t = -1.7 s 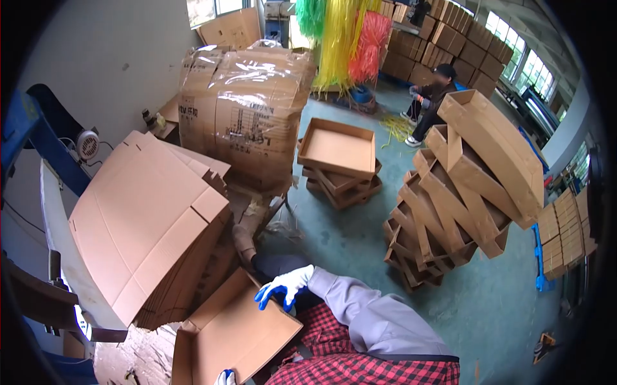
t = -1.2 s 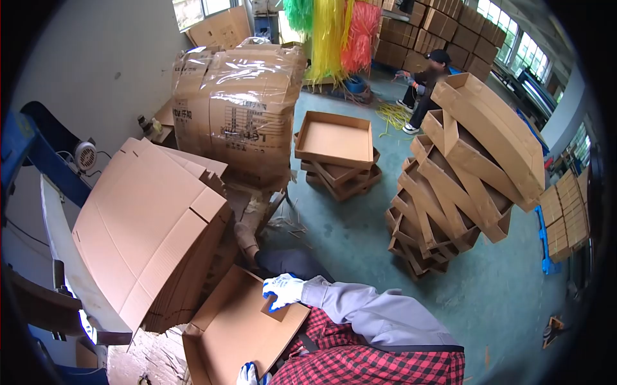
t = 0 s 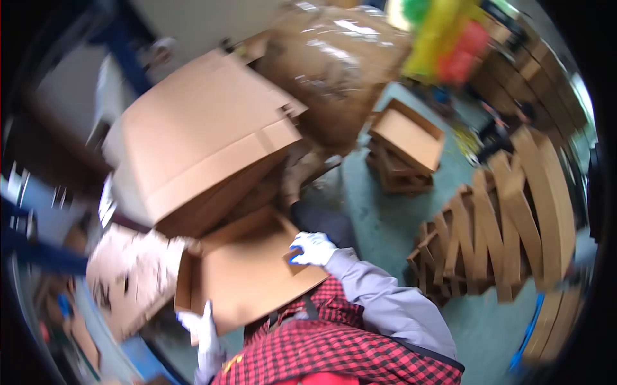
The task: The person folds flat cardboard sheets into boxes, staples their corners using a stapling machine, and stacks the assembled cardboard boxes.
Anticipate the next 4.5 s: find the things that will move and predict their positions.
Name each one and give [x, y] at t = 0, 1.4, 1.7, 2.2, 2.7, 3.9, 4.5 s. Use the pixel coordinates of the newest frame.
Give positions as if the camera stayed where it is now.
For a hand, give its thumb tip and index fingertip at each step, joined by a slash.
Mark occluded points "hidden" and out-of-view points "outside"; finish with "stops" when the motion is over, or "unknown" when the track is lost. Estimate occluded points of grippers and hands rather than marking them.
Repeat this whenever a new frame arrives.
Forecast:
brown cardboard tray box: [247, 270] [239, 260] [242, 265] [206, 290] [214, 311] [171, 289] [140, 289]
left hand: [204, 307]/[178, 314] [225, 317]/[216, 310] [223, 308]/[207, 285] [250, 300]/[249, 285] [212, 307]/[211, 294] [131, 275]/[128, 252] [87, 236]/[89, 214]
right hand: [294, 261]/[295, 249] [298, 265]/[295, 253] [296, 271]/[292, 259] [266, 285]/[261, 274] [272, 260]/[259, 249] [215, 223]/[228, 245] [178, 207]/[183, 225]

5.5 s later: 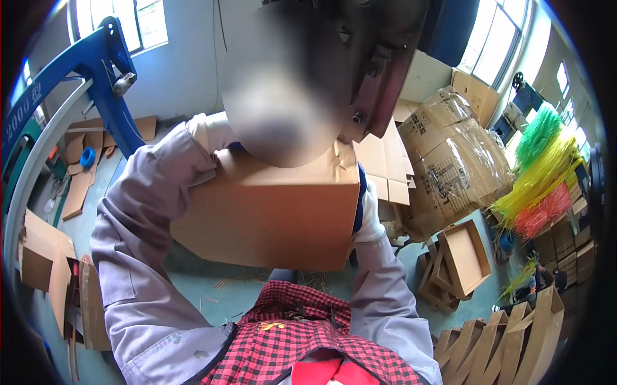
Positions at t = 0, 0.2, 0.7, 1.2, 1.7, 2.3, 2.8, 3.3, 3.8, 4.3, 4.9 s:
brown cardboard tray box: [270, 210] [276, 202] [278, 201] [444, 267] [416, 243] [365, 202] [374, 194] [381, 206] [361, 187] [381, 240] [442, 270]
left hand: [287, 144]/[286, 142] [241, 126]/[245, 126] [226, 135]/[230, 135] [270, 242]/[275, 237] [297, 201]/[297, 154] [309, 236]/[309, 166] [306, 210]/[309, 149] [312, 228]/[318, 164] [287, 203]/[286, 145] [312, 259]/[320, 209] [329, 274]/[344, 242]
right hand: [344, 182]/[347, 160] [354, 183]/[356, 167] [350, 196]/[354, 180] [439, 221]/[429, 208] [405, 225]/[411, 225] [424, 176]/[428, 185] [417, 128]/[423, 136] [422, 145]/[428, 152] [384, 114]/[400, 129] [430, 241]/[430, 229] [471, 289]/[472, 279]

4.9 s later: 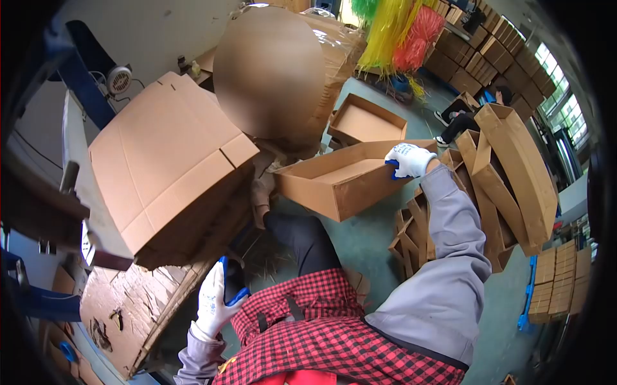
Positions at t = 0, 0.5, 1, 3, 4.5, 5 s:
brown cardboard tray box: [352, 175] [388, 138] [397, 129] [372, 123] stops
creased cardboard box blank: [169, 159] [169, 159] [169, 159] [140, 327] [198, 314] [201, 311]
left hand: [244, 294]/[225, 260] [234, 238]/[217, 204] [224, 187]/[213, 156] unknown
right hand: [398, 174]/[390, 163] [411, 155]/[405, 148] [411, 139]/[407, 132] [189, 314]/[179, 285] [198, 259]/[203, 280] [188, 261]/[212, 297]

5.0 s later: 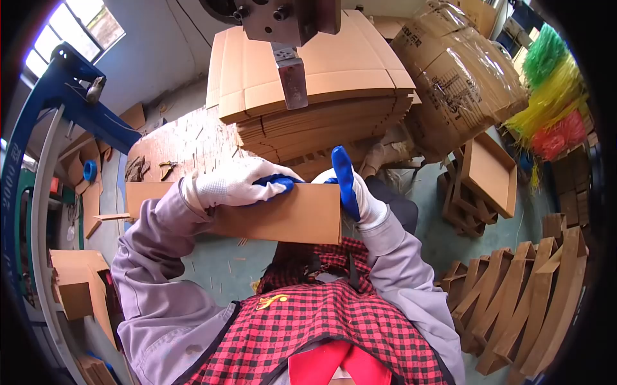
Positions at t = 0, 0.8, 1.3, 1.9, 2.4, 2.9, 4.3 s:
creased cardboard box blank: [260, 212] [252, 156] [258, 137] [257, 152] [260, 145] [316, 198] [331, 197]
left hand: [278, 190]/[292, 184] [217, 79]/[212, 72] [232, 42]/[225, 38] [197, 63]/[191, 58] [175, 68]/[173, 62] [300, 193]/[298, 193] [330, 200]/[329, 195]
right hand: [332, 152]/[322, 198] [319, 121]/[321, 91] [311, 87]/[312, 66] [331, 116]/[330, 87] [330, 111]/[331, 98] [521, 192]/[516, 172] [432, 208]/[446, 202]

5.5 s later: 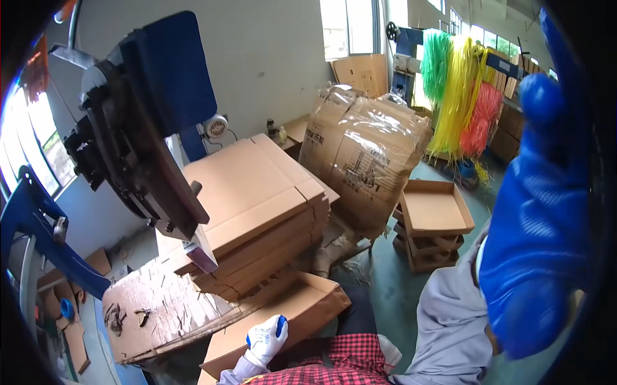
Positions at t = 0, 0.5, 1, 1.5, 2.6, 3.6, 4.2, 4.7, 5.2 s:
creased cardboard box blank: [275, 318] [264, 315] [259, 303] [281, 281] [253, 302] [263, 243] [258, 248] [248, 262] [274, 294]
left hand: [282, 322]/[281, 324] [266, 298]/[259, 285] [271, 330]/[272, 314] [199, 327]/[176, 307] [222, 350]/[189, 313] [218, 281]/[183, 233] [210, 299]/[179, 257] [206, 314]/[177, 272] [186, 375]/[152, 345]
right hand: [423, 266]/[477, 139] [270, 313]/[263, 280] [280, 287]/[275, 273] [324, 267]/[320, 256] [304, 263]/[312, 259] [261, 168]/[284, 164] [251, 166]/[272, 163] [234, 189]/[272, 182] [323, 244]/[335, 243]

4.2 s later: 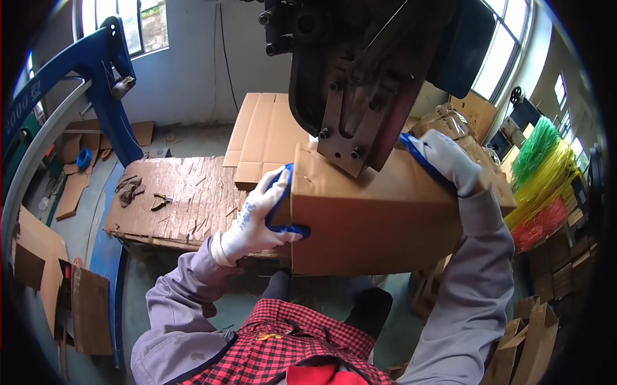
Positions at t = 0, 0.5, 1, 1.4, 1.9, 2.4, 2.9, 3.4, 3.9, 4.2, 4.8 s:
creased cardboard box blank: [381, 217] [372, 226] [330, 259] [293, 248] [277, 281] [278, 283] [280, 285] [283, 285] [283, 285] [280, 285] [281, 278]
left hand: [297, 237]/[302, 180] [281, 250]/[285, 193] [190, 290]/[172, 244] [201, 299]/[204, 272] [247, 306]/[266, 291] [287, 324]/[299, 306] [206, 280]/[191, 262] [219, 280]/[209, 281] [244, 306]/[229, 285] [237, 315]/[231, 292] [235, 300]/[223, 289]
right hand: [410, 143]/[421, 152] [398, 155]/[423, 170] [405, 242]/[410, 247] [387, 249]/[392, 235] [383, 292]/[395, 261] [335, 297]/[340, 285] [338, 295]/[350, 287] [338, 295]/[351, 288] [336, 297]/[349, 291] [337, 296]/[348, 290] [340, 304]/[343, 295]

